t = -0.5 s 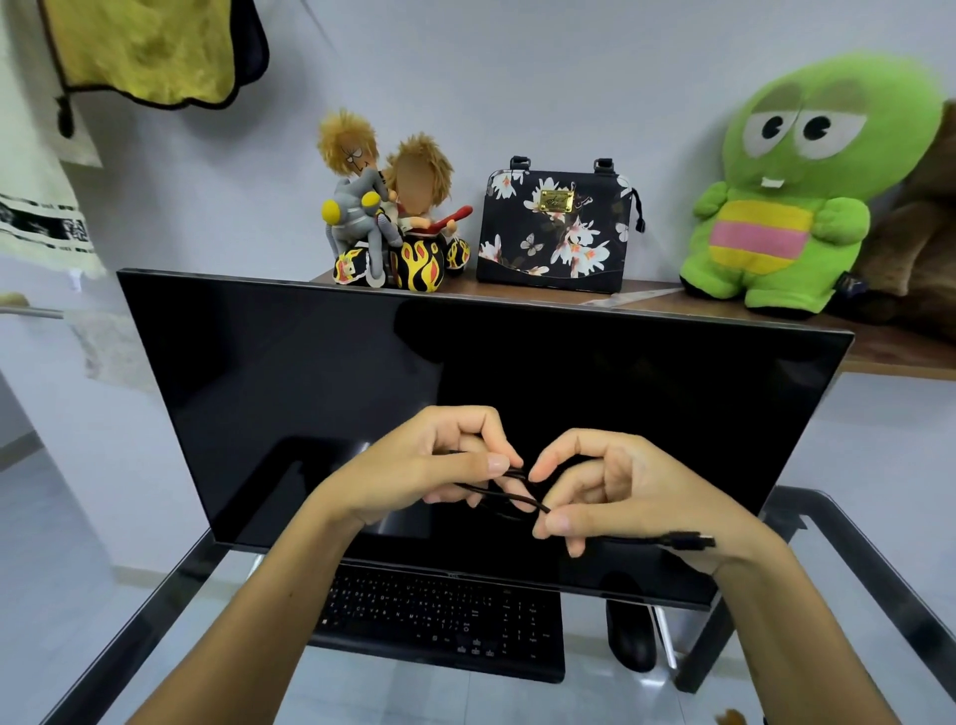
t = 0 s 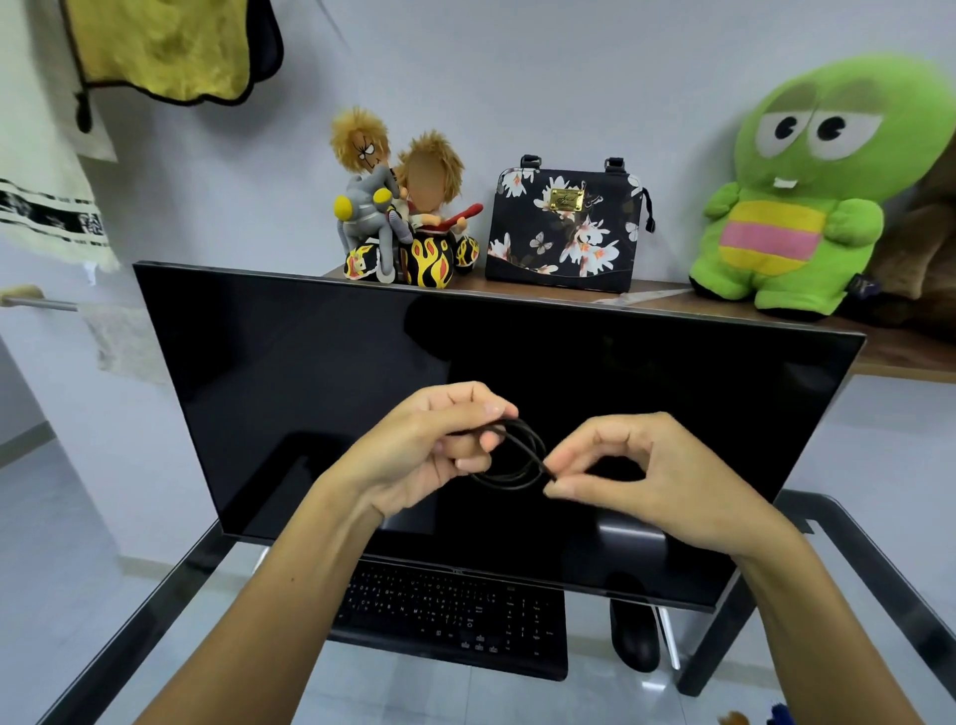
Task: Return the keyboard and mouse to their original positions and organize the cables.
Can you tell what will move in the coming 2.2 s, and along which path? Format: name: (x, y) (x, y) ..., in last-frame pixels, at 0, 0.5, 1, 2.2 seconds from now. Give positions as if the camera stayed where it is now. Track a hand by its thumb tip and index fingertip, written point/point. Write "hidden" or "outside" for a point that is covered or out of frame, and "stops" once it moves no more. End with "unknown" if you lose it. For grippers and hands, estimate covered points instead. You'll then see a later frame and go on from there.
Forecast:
black coiled cable: (508, 454) (531, 397) (551, 412) (652, 491)
left hand: (501, 403)/(513, 418) (500, 356)/(522, 362) (529, 377)/(535, 375) (632, 490)/(625, 481)
right hand: (555, 482)/(548, 466) (577, 395)/(556, 380) (565, 416)/(575, 386) (667, 508)/(689, 478)

